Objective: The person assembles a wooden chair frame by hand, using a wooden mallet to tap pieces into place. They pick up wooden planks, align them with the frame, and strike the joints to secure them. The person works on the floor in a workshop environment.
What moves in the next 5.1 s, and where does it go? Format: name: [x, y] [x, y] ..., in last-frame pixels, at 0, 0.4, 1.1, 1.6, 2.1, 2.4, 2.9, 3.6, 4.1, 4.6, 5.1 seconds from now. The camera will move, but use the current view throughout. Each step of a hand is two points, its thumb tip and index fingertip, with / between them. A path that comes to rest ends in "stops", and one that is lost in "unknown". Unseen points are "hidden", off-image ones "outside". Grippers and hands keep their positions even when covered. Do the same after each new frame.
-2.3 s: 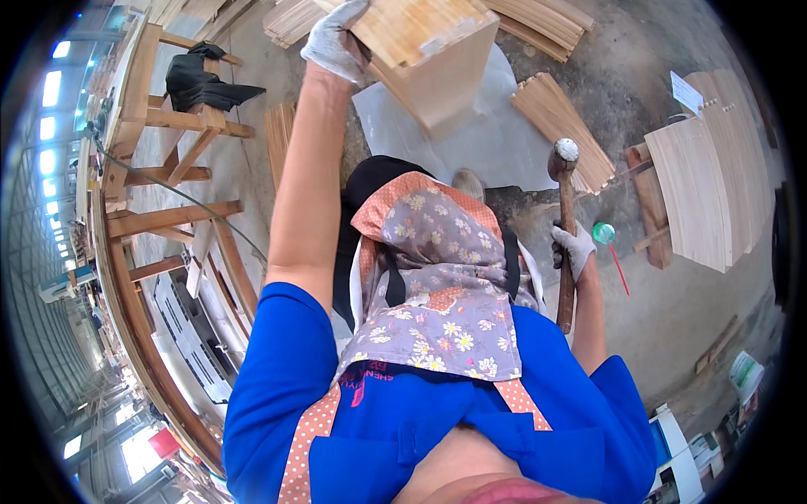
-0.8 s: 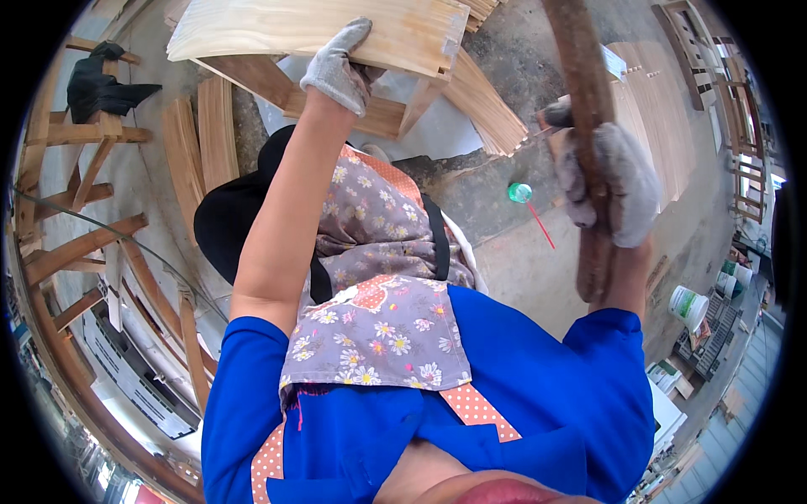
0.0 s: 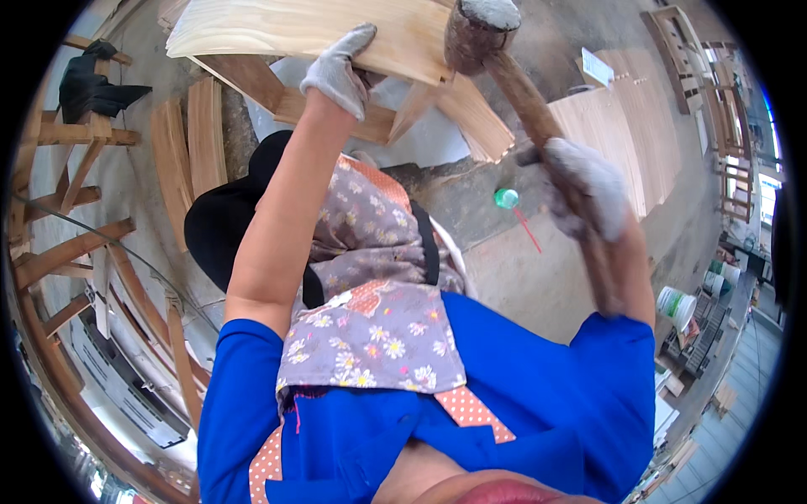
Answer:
light wooden box frame: [322, 44] [321, 44] [321, 42] [328, 38] [332, 43] [327, 48] [327, 40] [327, 40] [327, 40] [327, 40] [339, 59]
wooden-handled mallet: [545, 132] [570, 117] [567, 129] [653, 104] [565, 146] [535, 165] [512, 187] [496, 193] [484, 197] [473, 229] [464, 218]
left hand: [365, 24]/[356, 24] [369, 27]/[361, 25] [374, 29]/[366, 27] [373, 28]/[366, 27] [370, 33]/[366, 30] [356, 30]/[360, 30] [451, 93]/[442, 64] [428, 114]/[424, 107] [426, 104]/[436, 87] [182, 23]/[189, 19] [175, 42]/[187, 43]
right hand: [554, 140]/[528, 164] [585, 131]/[560, 152] [580, 131]/[556, 162] [660, 136]/[612, 135] [569, 171]/[546, 180] [536, 189]/[519, 196] [510, 203]/[495, 213] [496, 207]/[481, 219] [479, 205]/[476, 217] [468, 233]/[471, 243] [459, 229]/[464, 237]

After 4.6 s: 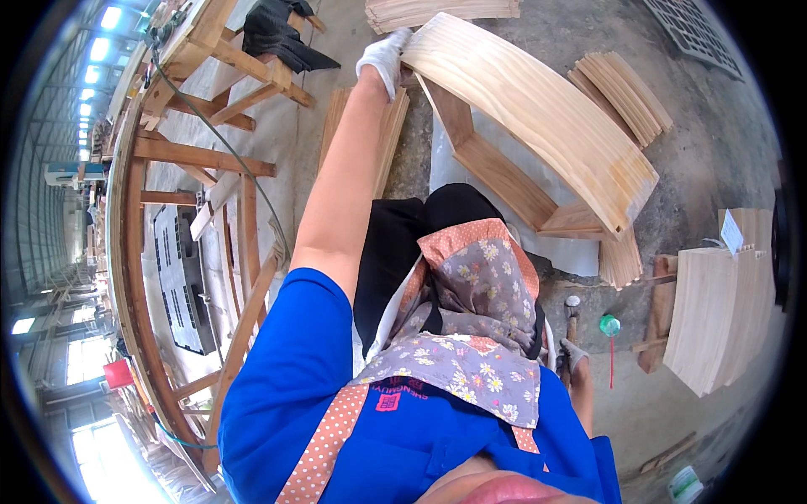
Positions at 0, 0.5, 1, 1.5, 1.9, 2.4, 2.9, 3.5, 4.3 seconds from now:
light wooden box frame: [530, 126] [536, 147] [500, 177] [499, 192] [497, 171] [499, 148] [537, 154] [521, 145] hidden
wooden-handled mallet: [570, 338] [567, 325] [572, 326] [564, 336] [564, 335] [550, 339] [556, 330] [670, 263] [668, 271]
left hand: [405, 36]/[412, 36] [402, 56]/[409, 61] [385, 76]/[401, 77] [345, 88]/[364, 93] [337, 76]/[355, 80] [347, 78]/[362, 70] [469, 136]/[457, 77] [515, 166]/[548, 118] unknown
right hand: [564, 339]/[562, 349] [559, 332]/[559, 341] [563, 331]/[564, 341] [556, 330]/[555, 340] [554, 330]/[554, 342] [537, 338]/[539, 349] [547, 330]/[543, 336] [660, 300]/[650, 301] [669, 290]/[649, 318]

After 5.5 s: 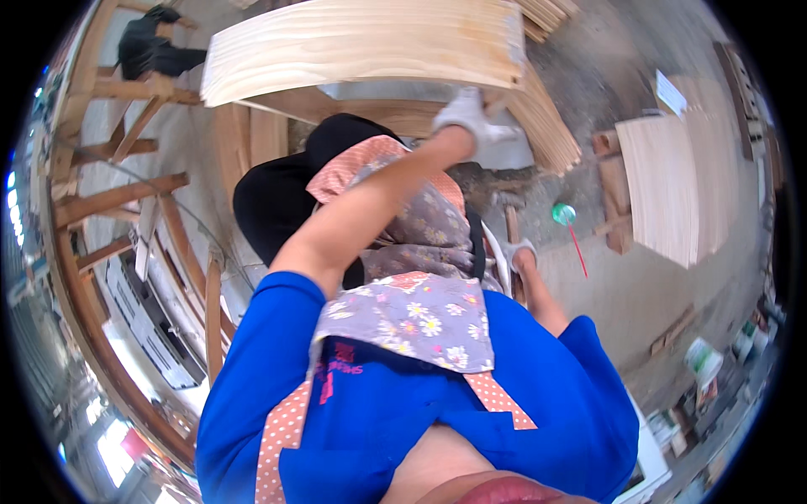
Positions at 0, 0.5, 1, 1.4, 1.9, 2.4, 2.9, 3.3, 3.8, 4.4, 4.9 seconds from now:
light wooden box frame: [372, 57] [270, 51] [97, 120] [28, 256] [68, 362] [71, 380] [69, 384] [62, 382] stops
left hand: [507, 127]/[465, 100] outside/[357, 3] [132, 96]/[122, 22] unknown
right hand: [501, 244]/[511, 247] [516, 192]/[507, 206] [514, 116]/[505, 103] [349, 80]/[341, 72] [40, 138]/[49, 137] unknown

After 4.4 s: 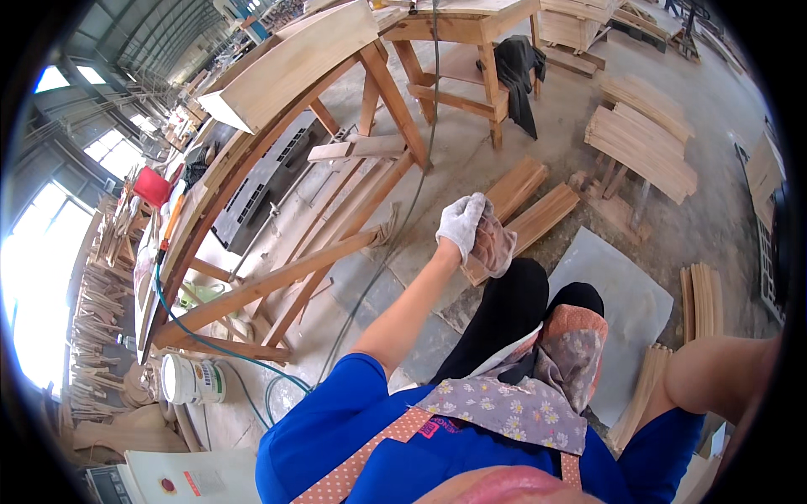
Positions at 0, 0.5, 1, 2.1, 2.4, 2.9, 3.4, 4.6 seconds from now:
left hand: [486, 201]/[490, 208] [477, 235]/[474, 234] [510, 204]/[512, 213] [537, 209]/[544, 220] [572, 196]/[583, 207] [591, 215]/[593, 225] [643, 274]/[634, 260] [636, 317]/[639, 312]
right hand: [641, 325]/[659, 242] [703, 263]/[708, 203] [756, 279]/[763, 232] [752, 355]/[772, 289] [609, 291]/[599, 285] [646, 290]/[645, 290] [628, 280]/[630, 264] [668, 257]/[646, 228]

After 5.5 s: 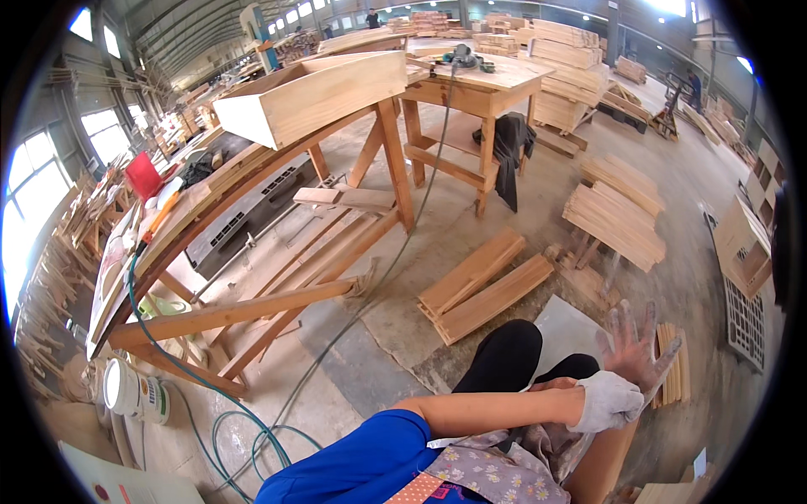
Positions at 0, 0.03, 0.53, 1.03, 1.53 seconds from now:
left hand: [620, 424]/[623, 416] [620, 426]/[623, 419] [562, 286]/[564, 279] [483, 334]/[465, 302] [470, 323]/[468, 289]
right hand: [673, 333]/[651, 300] [677, 336]/[654, 301] [684, 358]/[674, 336] [602, 410]/[593, 404] [595, 430]/[624, 432]

